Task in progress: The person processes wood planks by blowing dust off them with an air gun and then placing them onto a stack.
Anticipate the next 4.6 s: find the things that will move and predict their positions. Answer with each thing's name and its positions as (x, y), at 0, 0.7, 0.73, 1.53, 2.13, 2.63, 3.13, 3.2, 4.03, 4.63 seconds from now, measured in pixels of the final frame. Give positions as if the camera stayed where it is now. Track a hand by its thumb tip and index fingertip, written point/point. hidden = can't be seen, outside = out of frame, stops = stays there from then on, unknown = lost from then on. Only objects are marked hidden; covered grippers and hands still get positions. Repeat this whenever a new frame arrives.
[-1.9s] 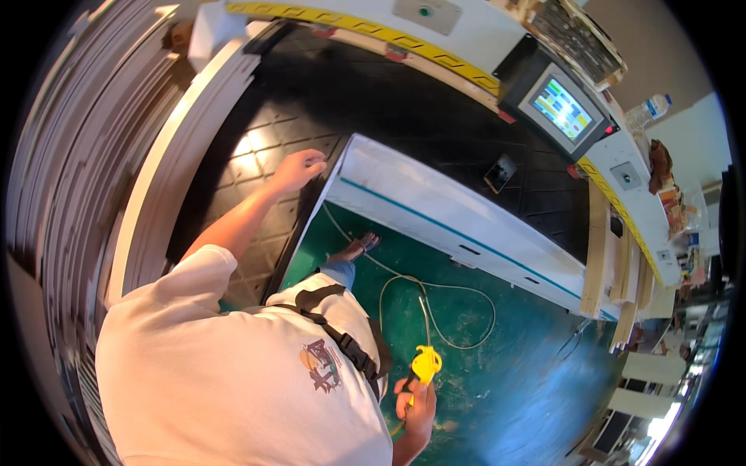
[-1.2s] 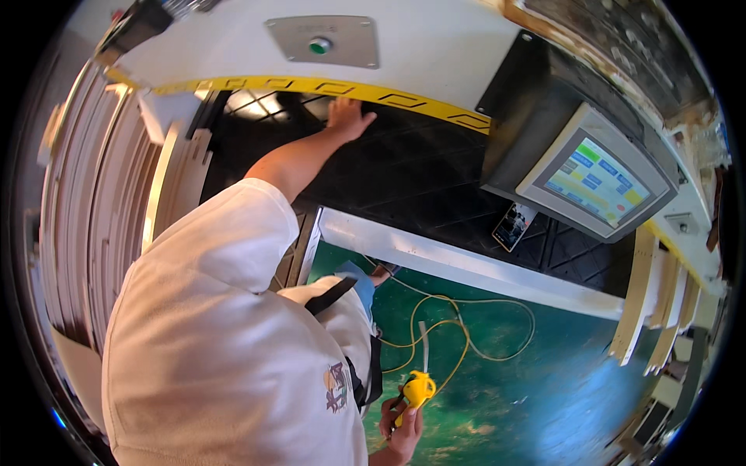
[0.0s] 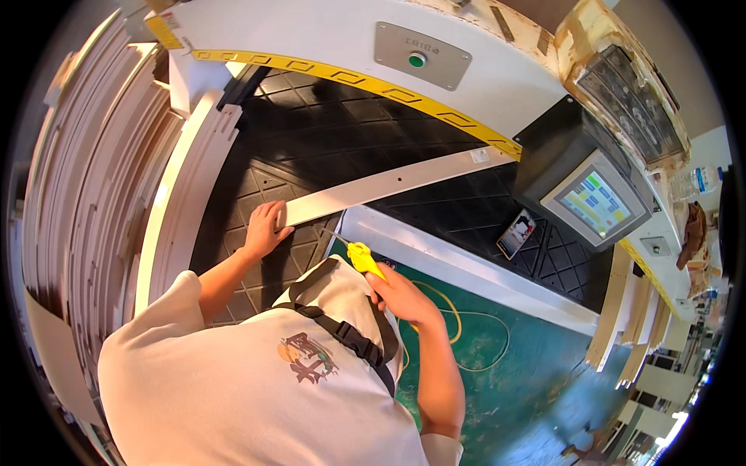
yellow air blow gun: (362, 259) (512, 194) (509, 194) (370, 250) (489, 203) (346, 274) (407, 223) (414, 234) (493, 422) (541, 417)
wood plank with drilled holes: (394, 182) (367, 206) (368, 206) (367, 205) (368, 207) (366, 206) (376, 228) (385, 235) (551, 341) (543, 300)
left hand: (289, 230)/(282, 203) (258, 270)/(249, 243) (258, 270)/(249, 243) (267, 266)/(250, 239) (267, 266)/(250, 242) (266, 266)/(252, 240) (251, 292)/(249, 253) (248, 291)/(248, 252) (522, 349)/(518, 331) (516, 315)/(507, 303)
right hand: (371, 276)/(366, 281) (508, 204)/(510, 217) (502, 205)/(504, 218) (381, 266)/(390, 268) (484, 215)/(488, 225) (358, 296)/(364, 284) (389, 234)/(386, 236) (393, 243)/(389, 244) (480, 409)/(483, 404) (537, 414)/(530, 409)

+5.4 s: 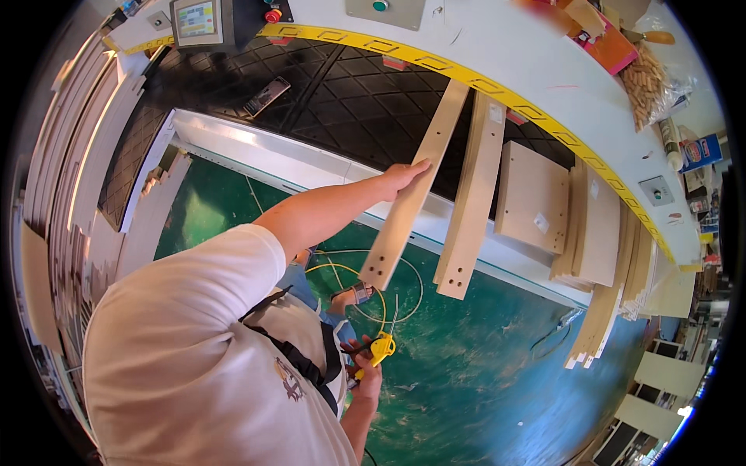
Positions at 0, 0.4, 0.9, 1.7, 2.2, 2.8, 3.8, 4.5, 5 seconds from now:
yellow air blow gun: (381, 347) (393, 345) (384, 321) (207, 193) (184, 175) (140, 155) (166, 91) (109, 187) (103, 203)
wood plank with drilled holes: (422, 175) (436, 184) (436, 176) hidden hidden hidden hidden hidden hidden
plain wood plank with label: (101, 148) (101, 148) (101, 148) (101, 148) (101, 148) (115, 163) (148, 170) (155, 169) (159, 161)
left hand: (429, 168)/(425, 179) (425, 225)/(424, 233) (369, 233)/(361, 245) (149, 172)/(158, 177) (111, 167)/(110, 166) (105, 178)/(96, 167) (146, 160)/(139, 147) (112, 248)/(105, 231) (117, 241)/(115, 231)
right hand: (358, 358)/(364, 337) (373, 358)/(377, 337) (380, 339)/(368, 318) (205, 200)/(210, 205) (189, 178)/(187, 187) (141, 151)/(139, 168) (165, 92)/(171, 101) (109, 184)/(118, 189) (102, 201)/(112, 206)

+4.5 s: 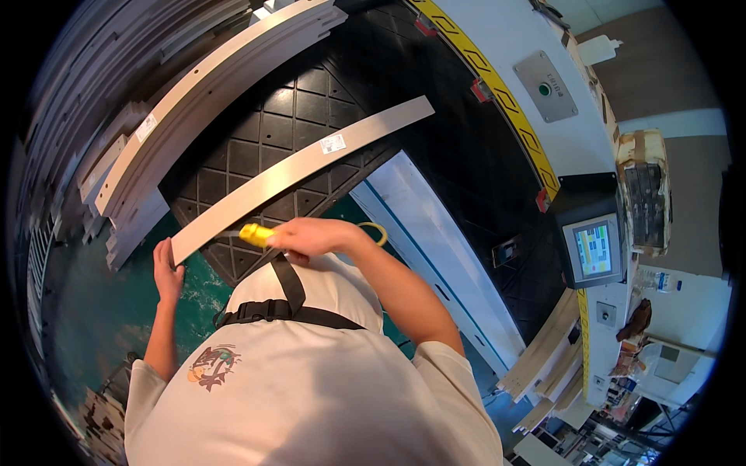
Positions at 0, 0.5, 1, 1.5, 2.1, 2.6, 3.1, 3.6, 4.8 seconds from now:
yellow air blow gun: (256, 235) (234, 259) (240, 256) (422, 126) (402, 121) (259, 230) (346, 200) (357, 221) (227, 209)
plain wood plank with label: (286, 174) (303, 172) (299, 171) (308, 174) (312, 177) (314, 177) (322, 200) (332, 205) (295, 159)
left hand: (178, 270)/(168, 240) (199, 272)/(192, 249) (176, 251)/(192, 253) (181, 247)/(195, 248) (180, 256)/(199, 247) (184, 251)/(209, 264) (197, 295)/(193, 277) (214, 305)/(197, 271) (268, 208)/(272, 208)
right hand: (271, 241)/(284, 252) (247, 269)/(250, 263) (250, 272)/(253, 260) (420, 131)/(423, 146) (412, 127)/(418, 143) (268, 248)/(281, 249) (325, 213)/(325, 209) (342, 232)/(339, 226) (533, 89)/(537, 86)

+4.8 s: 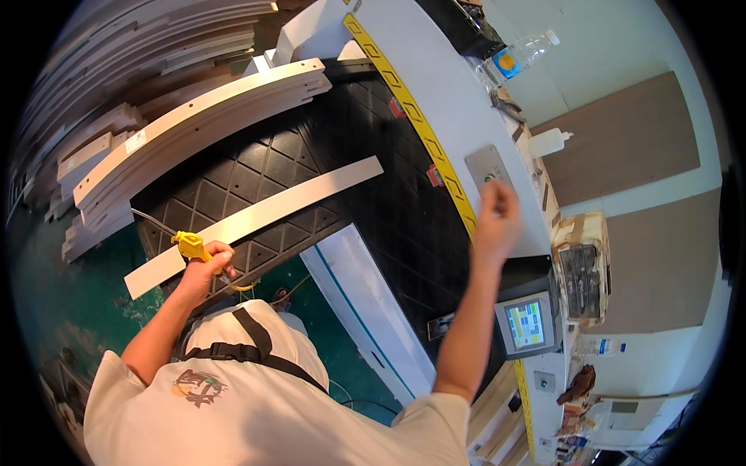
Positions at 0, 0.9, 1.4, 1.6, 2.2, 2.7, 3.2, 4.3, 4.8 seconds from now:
yellow air blow gun: (191, 246) (142, 322) (146, 290) (152, 295) (149, 304) stops
plain wood plank with label: (262, 214) (262, 214) (274, 208) (282, 210) (286, 219) (285, 223) (283, 226) (272, 233) (264, 233)
left hand: (228, 256)/(230, 256) (148, 305)/(152, 305) (150, 281)/(161, 288) (155, 286)/(163, 289) (147, 291)/(157, 291) stops
right hand: (478, 187)/(483, 183) (235, 180)/(235, 182) (140, 263)/(143, 262) (139, 272)/(141, 269) (137, 267)/(141, 265) (136, 274)/(138, 273) stops

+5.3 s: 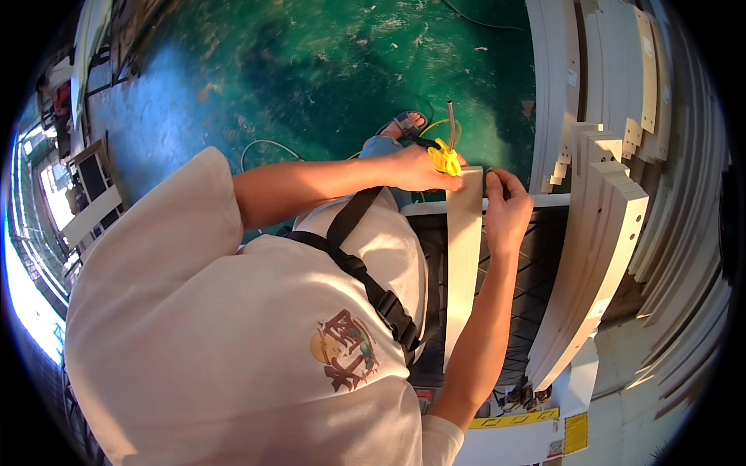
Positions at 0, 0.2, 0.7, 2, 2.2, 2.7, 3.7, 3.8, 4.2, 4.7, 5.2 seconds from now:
yellow air blow gun: (444, 160) (445, 159) (440, 161) (419, 217) (431, 239) (441, 331) (420, 317) (420, 308) (439, 400) (410, 383) (288, 296)
plain wood plank with label: (463, 254) (462, 254) (466, 246) (474, 269) (474, 269) (474, 269) (471, 244) (473, 241) (472, 243) (483, 247) (469, 263)
small thin metal blade: (488, 171) (481, 171) (501, 242) outside outside hidden hidden hidden hidden hidden hidden
left hand: (461, 186)/(459, 169) (463, 190)/(458, 174) (450, 197)/(460, 173) (404, 239)/(403, 224) (419, 258)/(420, 245) (427, 344)/(403, 329) (479, 169)/(459, 157) (485, 155)/(460, 153) (481, 162)/(485, 139) (450, 191)/(490, 212) (428, 209)/(470, 223)
right hand: (492, 174)/(493, 170) (487, 174)/(488, 170) (492, 243)/(486, 243) (403, 463)/outside (411, 464)/outside (415, 357)/(432, 322) (403, 338)/(418, 310) (401, 330)/(420, 300) (436, 397)/(433, 391) (399, 380)/(403, 379) (270, 298)/(283, 276)

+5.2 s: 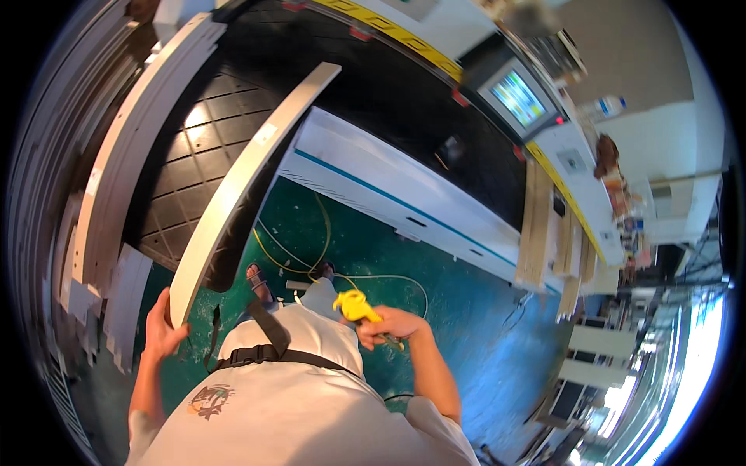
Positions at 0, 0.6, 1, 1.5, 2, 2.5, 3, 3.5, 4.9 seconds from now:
yellow air blow gun: (356, 308) (429, 349) (435, 352) (469, 319) (496, 352) (496, 344) (544, 324) (599, 330) (529, 366)
plain wood plank with label: (241, 172) (422, 226) (439, 210) (447, 202) (448, 205) (462, 208) (458, 210) (457, 195) (493, 265)
left hand: (188, 327)/(175, 289) (377, 329)/(371, 289) (431, 301)/(427, 268) (459, 283)/(455, 257) (484, 295)/(475, 275) (502, 280)/(494, 261) (503, 278)/(494, 262) (497, 266)/(484, 261) (536, 259)/(532, 260)
right hand: (362, 328)/(345, 325) (417, 356)/(414, 347) (428, 359)/(425, 353) (472, 326)/(469, 324) (495, 354)/(490, 351) (495, 347)/(491, 343) (534, 315)/(533, 311) (614, 341)/(619, 339) (519, 364)/(516, 358)

